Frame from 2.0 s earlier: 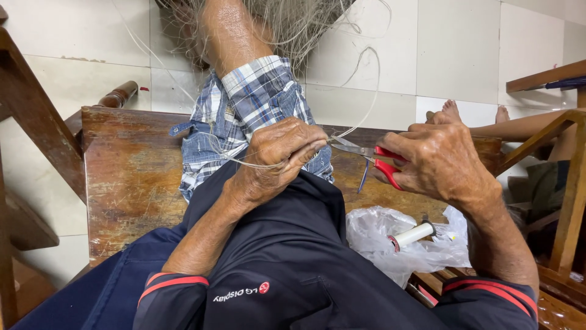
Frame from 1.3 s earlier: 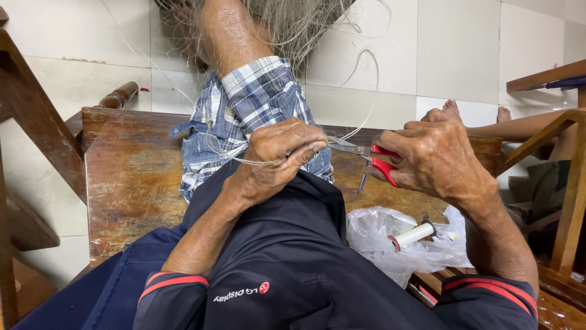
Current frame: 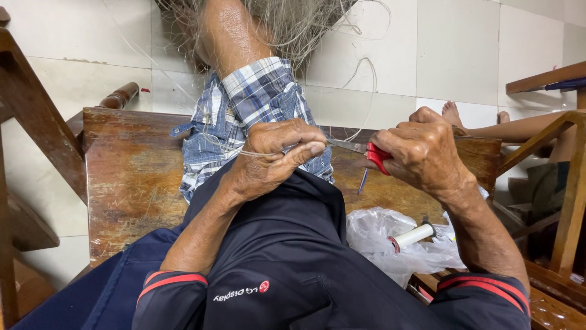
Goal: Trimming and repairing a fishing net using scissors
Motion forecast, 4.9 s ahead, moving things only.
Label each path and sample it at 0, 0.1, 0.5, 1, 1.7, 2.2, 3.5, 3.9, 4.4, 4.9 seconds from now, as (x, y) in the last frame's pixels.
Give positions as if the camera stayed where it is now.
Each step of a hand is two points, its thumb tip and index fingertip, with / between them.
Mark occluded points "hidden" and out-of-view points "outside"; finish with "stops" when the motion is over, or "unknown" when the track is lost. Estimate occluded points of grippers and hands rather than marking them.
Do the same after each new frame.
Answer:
red-handled scissors: (365, 150) (363, 153) (359, 156) (357, 157) (394, 153) (393, 149) (449, 114) (440, 112) (431, 109) (429, 106)
clear nylon fishing net strands: (325, 142) (324, 142) (324, 145) (323, 147) (322, 133) (322, 131) (312, 132) (298, 119) (294, 121) (281, 121)
left hand: (321, 143)/(329, 144) (320, 142)/(328, 144) (322, 144)/(329, 146) (321, 145)/(329, 148) (318, 134)/(322, 134) (317, 128)/(319, 133) (190, 89)/(205, 83) (169, 89)/(184, 81) (162, 93)/(181, 86) (168, 95)/(190, 89)
right hand: (368, 152)/(380, 144) (357, 158)/(371, 149) (349, 160)/(364, 150) (353, 159)/(367, 148) (341, 174)/(361, 130) (348, 172)/(366, 119) (450, 129)/(424, 97) (443, 122)/(419, 92) (435, 117)/(413, 88) (435, 114)/(411, 88)

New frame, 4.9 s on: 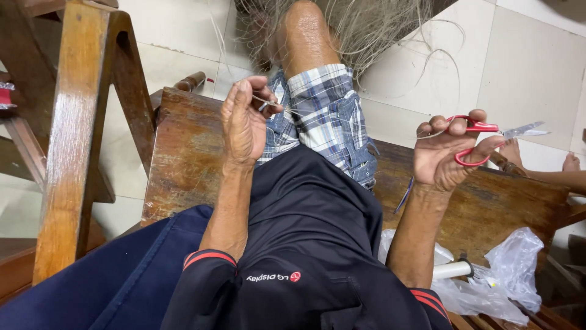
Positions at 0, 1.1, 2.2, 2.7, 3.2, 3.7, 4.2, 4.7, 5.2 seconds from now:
red-handled scissors: (495, 134) (378, 135) (417, 130) (432, 126) (432, 132) (425, 130) (393, 120) (377, 113) (409, 114)
clear nylon fishing net strands: (339, 125) (314, 132) (340, 160) (345, 152) (343, 152) (338, 152) (308, 145) (293, 131) (307, 123)
left hand: (245, 85)/(263, 82) (273, 108)/(290, 107) (327, 126)/(333, 120) (312, 103)/(315, 107) (303, 97)/(307, 102) (298, 95)/(304, 98) (253, 88)/(262, 91) (230, 88)/(239, 90) (227, 81)/(245, 76)
right hand: (501, 143)/(478, 113) (353, 141)/(360, 115) (389, 137)/(397, 111) (399, 131)/(412, 107) (399, 137)/(412, 113) (395, 133)/(405, 112) (363, 128)/(369, 107) (345, 120)/(352, 99) (376, 118)/(384, 98)

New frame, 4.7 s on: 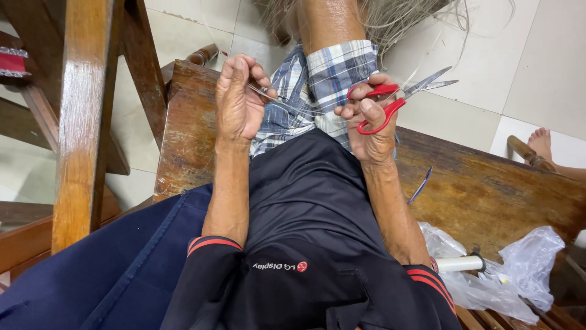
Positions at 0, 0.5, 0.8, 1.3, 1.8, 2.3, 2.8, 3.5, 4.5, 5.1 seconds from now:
red-handled scissors: (399, 95) (435, 99) (430, 102) (425, 103) (432, 115) (442, 130) (448, 132) (506, 146) (547, 154) (542, 147)
clear nylon fishing net strands: (307, 112) (322, 104) (324, 107) (323, 113) (323, 115) (342, 130) (347, 134) (381, 132) (421, 125) (408, 137)
left hand: (241, 62)/(251, 64) (238, 53)/(257, 48) (236, 56)/(258, 54) (233, 64)/(258, 62) (225, 64)/(248, 62) (263, 77)/(281, 81) (276, 81)/(291, 88) (324, 85)/(326, 91) (330, 73)/(336, 83) (360, 92)/(363, 95)
right hand: (364, 103)/(373, 79) (398, 102)/(409, 79) (393, 103)/(404, 84) (389, 101)/(405, 84) (392, 113)/(412, 94) (404, 127)/(425, 108) (414, 130)/(433, 111) (466, 141)/(491, 121) (502, 145)/(532, 127) (496, 142)/(524, 123)

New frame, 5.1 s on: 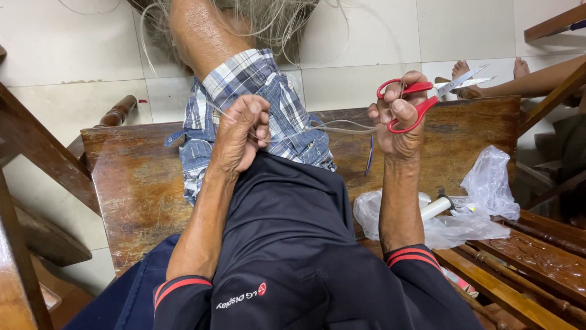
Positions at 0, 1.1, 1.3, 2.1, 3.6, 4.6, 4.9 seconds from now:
red-handled scissors: (432, 93) (419, 97) (416, 96) (419, 93) (418, 90) (424, 97) (424, 95)
clear nylon fishing net strands: (320, 126) (316, 120) (313, 114) (316, 124) (318, 120) stops
left hand: (258, 103)/(265, 103) (253, 108)/(254, 112) (243, 104)/(250, 109) (251, 109)/(252, 112) (266, 117)/(270, 121) (262, 112)/(268, 112) (242, 111)/(251, 114)
right hand: (396, 103)/(411, 77) (384, 106)/(395, 82) (382, 105)/(393, 81) (385, 101)/(396, 79) (388, 95)/(400, 76) (395, 101)/(405, 83) (396, 99)/(407, 81)

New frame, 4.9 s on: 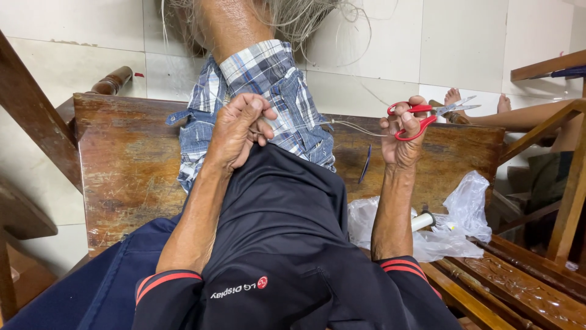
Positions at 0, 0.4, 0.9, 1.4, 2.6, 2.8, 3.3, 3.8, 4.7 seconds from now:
red-handled scissors: (432, 113) (427, 113) (415, 113) (400, 106) (383, 30) (444, 56) (464, 90) (496, 69) (534, 68)
clear nylon fishing net strands: (331, 122) (328, 116) (323, 120) (316, 120) (309, 129) (323, 133) (304, 115) (313, 76) (338, 88)
left hand: (258, 100)/(265, 104) (247, 97)/(256, 103) (240, 99)/(250, 109) (200, 104)/(213, 114) (177, 105)/(194, 118) (179, 102)/(191, 112) (162, 90)/(178, 102) (159, 69)/(174, 80) (188, 105)/(194, 100)
right hand: (406, 112)/(417, 97) (400, 114)/(411, 98) (389, 118)/(395, 98) (379, 119)/(376, 98) (361, 23)/(364, 20) (428, 57)/(427, 48) (445, 91)/(448, 79) (465, 66)/(474, 57) (527, 50)/(540, 44)

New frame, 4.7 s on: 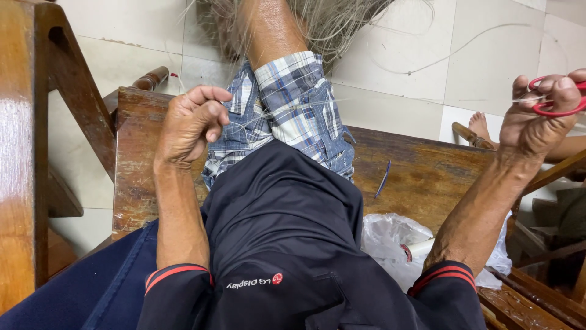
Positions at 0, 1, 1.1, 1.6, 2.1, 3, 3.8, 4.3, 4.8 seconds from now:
red-handled scissors: (570, 94) (531, 111) (528, 106) (524, 93) (481, 91) (320, 132) (298, 106) (301, 97) (297, 96)
clear nylon fishing net strands: (366, 99) (349, 62) (349, 61) (333, 78) (310, 98) (260, 105) (255, 100) stops
left hand: (224, 102)/(229, 99) (180, 70)/(186, 76) (172, 69)/(178, 77) (170, 75)/(185, 86) (156, 77)/(171, 84) (157, 83)/(170, 89) (163, 87)/(177, 91) (173, 91)/(187, 96) (175, 91)/(189, 97)
right hand: (563, 77)/(577, 71) (533, 85)/(530, 84) (527, 81)/(536, 78) (496, 76)/(512, 77) (446, 79)/(456, 80) (309, 130)/(321, 116) (295, 105)/(307, 86) (288, 94)/(309, 79) (290, 93)/(304, 78)

